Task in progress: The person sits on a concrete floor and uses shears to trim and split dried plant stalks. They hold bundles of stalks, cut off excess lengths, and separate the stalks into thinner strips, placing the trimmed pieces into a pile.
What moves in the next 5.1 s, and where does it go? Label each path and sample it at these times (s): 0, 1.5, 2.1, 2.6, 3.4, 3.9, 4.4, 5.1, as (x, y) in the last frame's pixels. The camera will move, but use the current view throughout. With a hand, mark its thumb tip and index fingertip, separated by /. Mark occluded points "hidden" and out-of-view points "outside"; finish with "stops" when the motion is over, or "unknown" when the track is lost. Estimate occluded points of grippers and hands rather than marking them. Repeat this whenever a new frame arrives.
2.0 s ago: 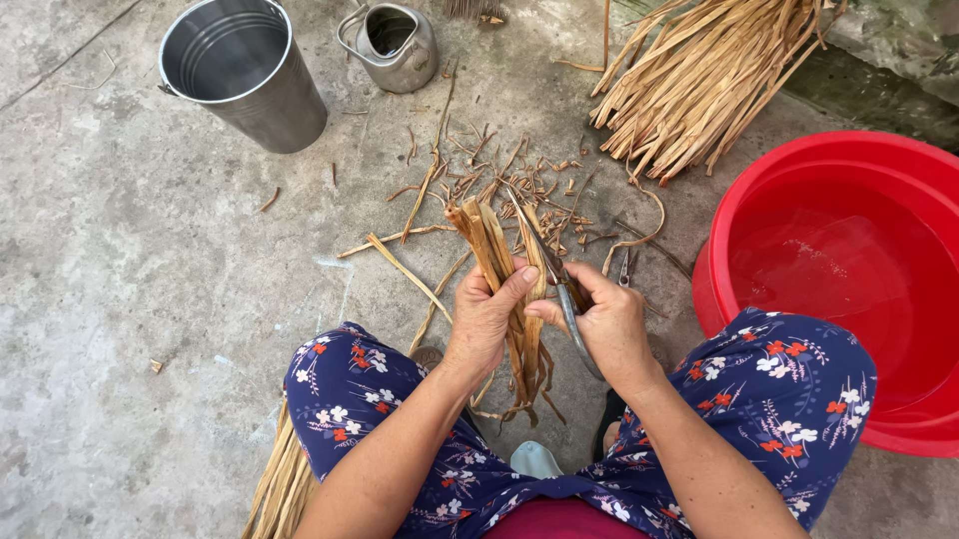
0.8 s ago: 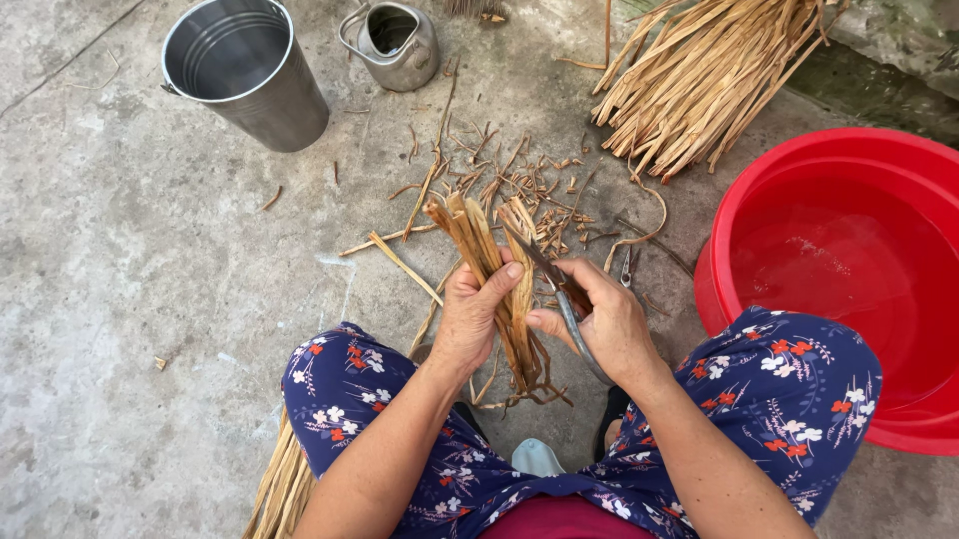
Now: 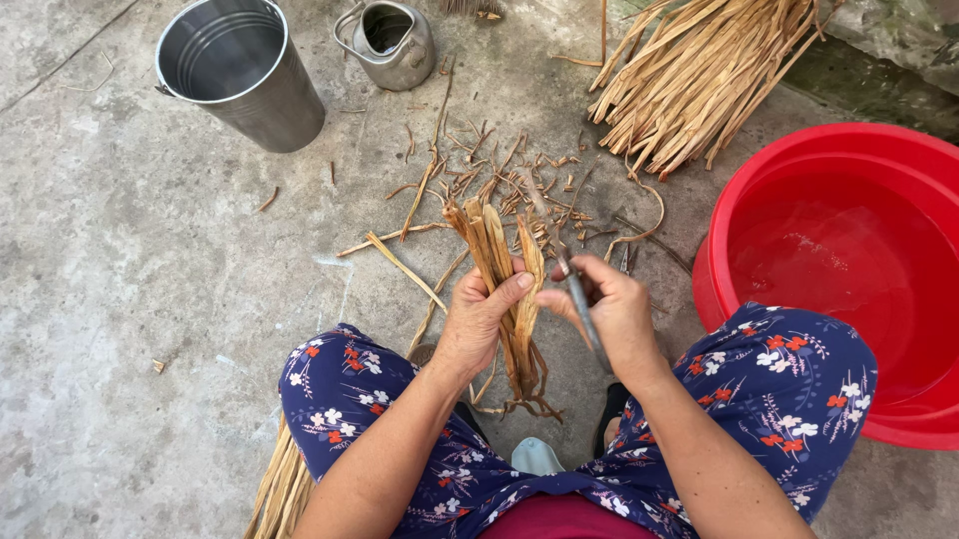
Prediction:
large metal shears: (568, 273) (617, 244) (573, 273) (556, 278) (598, 256) (607, 248) (621, 244) (548, 285)
bunch of dried stalks: (506, 292) (524, 295) (506, 296) (509, 298) (516, 300) (532, 298) (523, 306) (505, 295)
left hand: (522, 280)/(523, 268) (544, 279)/(536, 266) (516, 270)/(523, 256) (520, 273)/(524, 260) (531, 277)/(539, 269) (570, 306)/(559, 261) (547, 291)/(552, 276) (517, 268)/(515, 255)
right hand: (537, 300)/(557, 272) (569, 276)/(583, 247) (535, 309)/(562, 254) (519, 310)/(556, 259) (558, 280)/(573, 259) (557, 278)/(570, 247) (570, 271)/(583, 234) (511, 319)/(551, 263)

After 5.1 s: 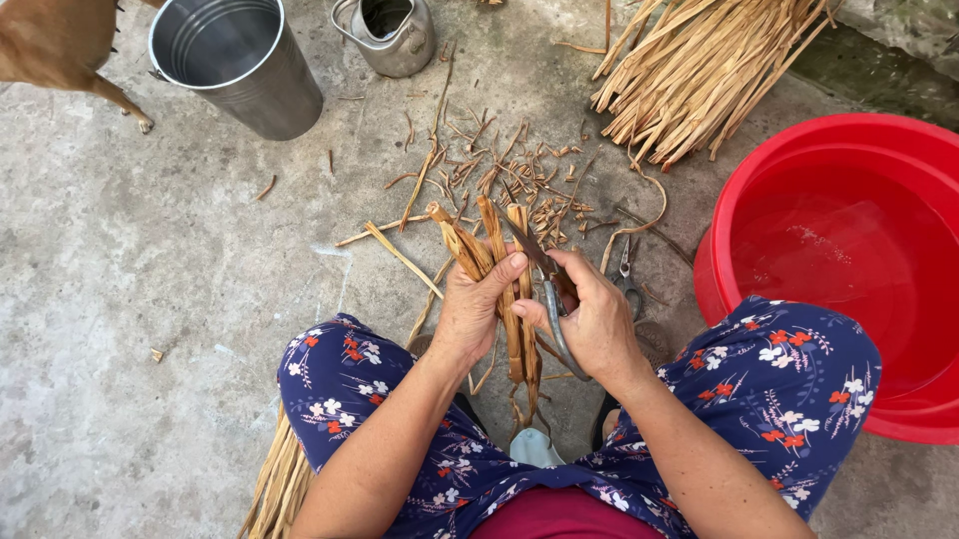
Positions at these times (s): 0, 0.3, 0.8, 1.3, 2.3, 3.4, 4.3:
large metal shears: (548, 277) (550, 276) (593, 257) (598, 241) (609, 239) (546, 280) (599, 265)
bunch of dried stalks: (505, 287) (505, 288) (516, 292) (541, 308) (535, 308) (514, 299) (569, 259)
left hand: (518, 260)/(515, 246) (518, 260)/(518, 248) (525, 262)/(532, 253) (559, 281)/(562, 249) (549, 278)/(558, 267) (513, 253)/(524, 251) (522, 263)/(514, 226)
right hand: (510, 311)/(551, 255) (520, 307)/(547, 266) (544, 283)/(566, 249) (557, 263)/(577, 231) (566, 270)/(577, 235) (516, 304)/(536, 265) (554, 247)/(576, 224)

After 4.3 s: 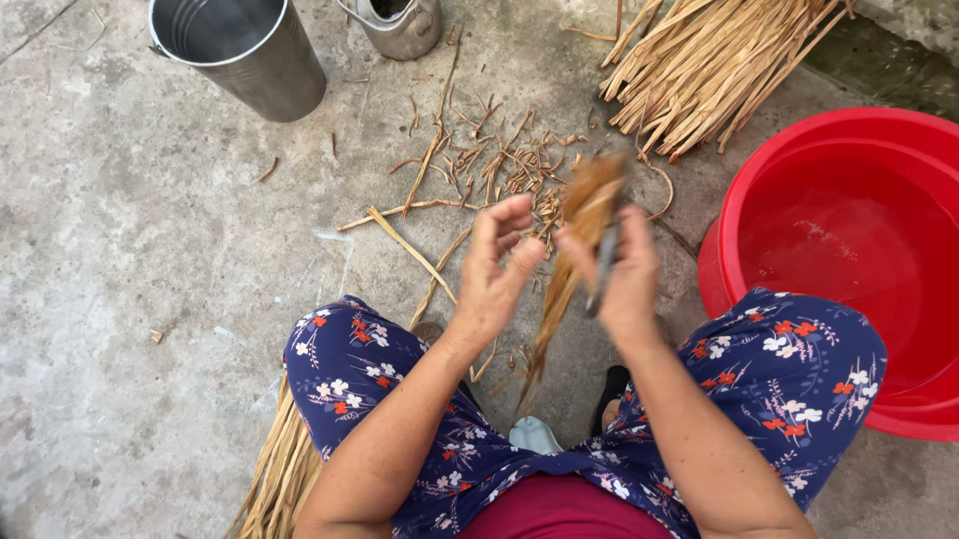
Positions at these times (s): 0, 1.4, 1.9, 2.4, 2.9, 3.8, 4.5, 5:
large metal shears: (607, 255) (701, 263) (636, 267) (582, 254) (596, 248) (571, 250) (627, 241) (677, 224)
bunch of dried stalks: (577, 247) (495, 219) (479, 216) (499, 244) (494, 241) (494, 242) (506, 257) (482, 254)
left hand: (530, 249)/(522, 212) (415, 129)/(448, 112) (484, 207)/(518, 218) (500, 240)/(522, 246) (490, 226)/(515, 248) (505, 234)/(501, 281) (507, 251)/(512, 275) (468, 244)/(499, 264)
right hand: (561, 235)/(585, 212) (660, 254)/(661, 246) (600, 295)/(630, 234) (560, 293)/(584, 238) (575, 291)/(604, 241) (550, 289)/(585, 237) (593, 268)/(612, 242) (648, 237)/(648, 216)

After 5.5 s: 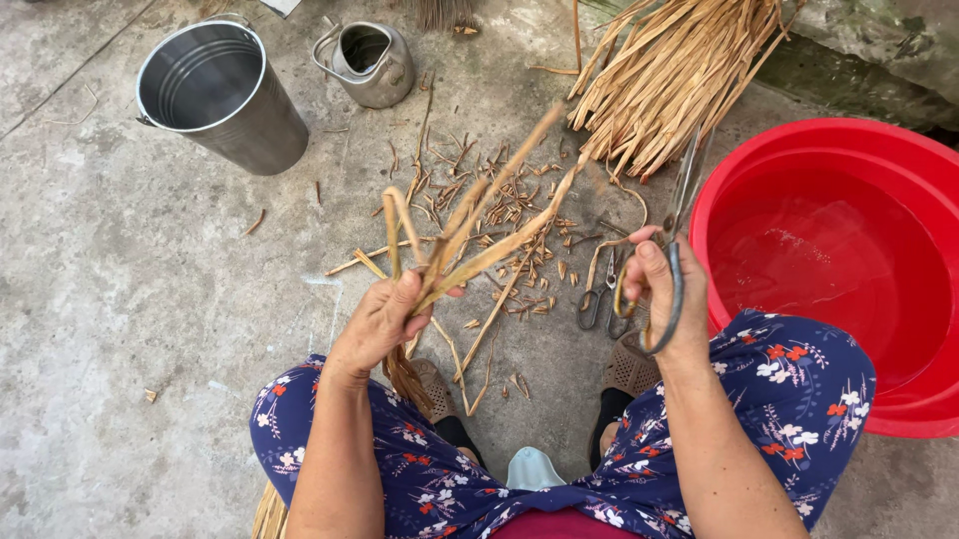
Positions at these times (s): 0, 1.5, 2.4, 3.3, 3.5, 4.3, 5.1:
large metal shears: (670, 240) (576, 258) (565, 234) (654, 235) (650, 260) (617, 239) (618, 260)
bunch of dried stalks: (427, 284) (542, 264) (430, 295) (70, 415) outside (268, 501) hidden
thin bunch of long dried stalks: (382, 260) (382, 260) (382, 260) (382, 260) (382, 260) (382, 260) (413, 251)
left hand: (411, 272)/(459, 294) (457, 263)/(423, 211) (469, 292)/(463, 286) (36, 385)/(52, 375) outside (344, 397)/(274, 385) (406, 254)/(404, 258)
right hand: (640, 245)/(632, 242) (534, 280)/(536, 251) (545, 255)/(556, 215) (630, 265)/(639, 214) (638, 265)/(637, 220) (606, 272)/(617, 239) (606, 284)/(618, 247)

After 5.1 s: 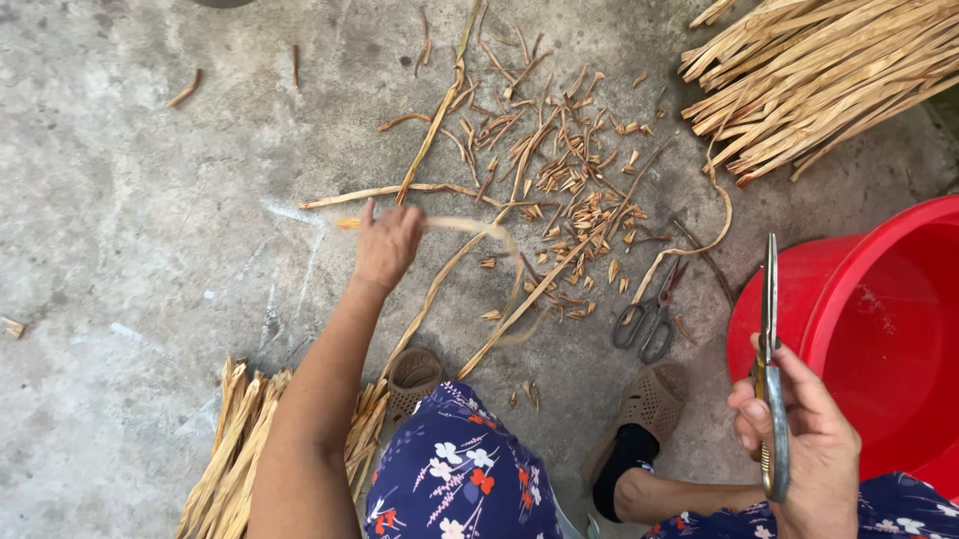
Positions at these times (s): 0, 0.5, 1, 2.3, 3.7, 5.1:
large metal shears: (767, 367) (744, 363) (752, 366) (840, 417) (721, 459) (682, 316)
thin bunch of long dried stalks: (450, 225) (432, 102) (414, 146) (484, 266) (648, 369) (581, 394)
left hand: (429, 213)/(421, 213) (413, 161)/(411, 136) (384, 188)/(373, 190) (468, 287)/(449, 293) (633, 269)/(599, 245) (499, 387)/(525, 385)
right hand: (744, 397)/(765, 341) (724, 397)/(748, 341) (730, 399)/(753, 343) (796, 458)/(843, 397) (662, 492)/(683, 429) (668, 305)/(696, 290)

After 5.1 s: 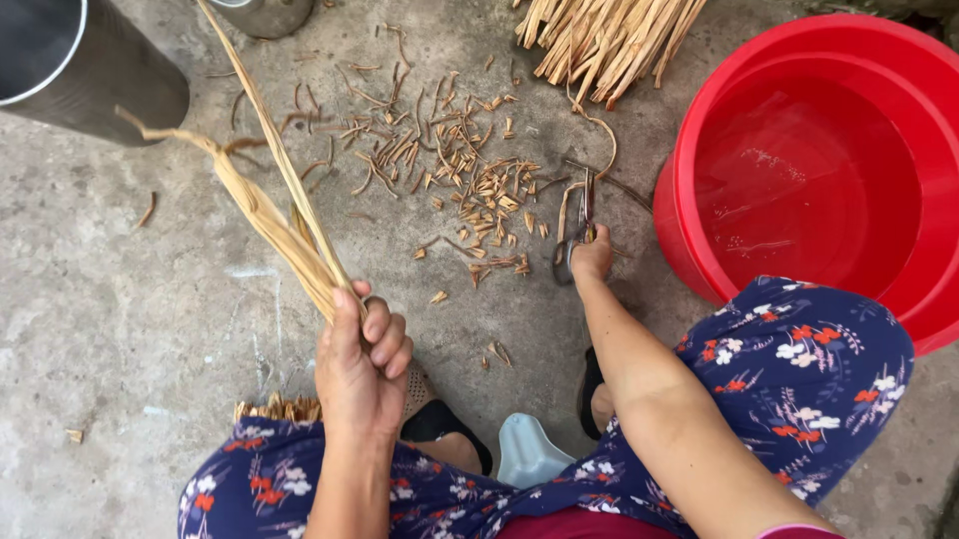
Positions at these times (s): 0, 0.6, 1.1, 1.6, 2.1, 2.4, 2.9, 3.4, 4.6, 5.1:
large metal shears: (586, 232) (575, 219) (517, 162) (468, 216) (479, 218) (487, 218) (470, 322) (487, 373) (497, 297) (492, 299)
thin bunch of long dried stalks: (297, 240) (344, 217) (381, 208) (410, 241) (437, 221) (452, 202) (397, 288) (339, 282) (357, 300) (360, 289)
curly dried stalk: (611, 162) (604, 159) (484, 137) (446, 220) hidden hidden hidden hidden hidden hidden
left hand: (333, 294)/(365, 293) (380, 276)/(403, 278) (422, 250)/(438, 241) (451, 267)/(468, 253) (475, 275)/(488, 280) (519, 301)/(513, 290) (372, 237)/(384, 205) (251, 203)/(290, 185) (345, 275)/(367, 254) (359, 266)/(367, 261)
right hand: (569, 228)/(588, 205) (550, 211)/(567, 190) (485, 195)/(488, 159) (460, 259)/(457, 221) (458, 260)/(467, 220) (464, 254)/(474, 213) (464, 357)/(456, 311) (496, 403)/(478, 363) (494, 350)/(490, 274) (488, 352)/(488, 276)

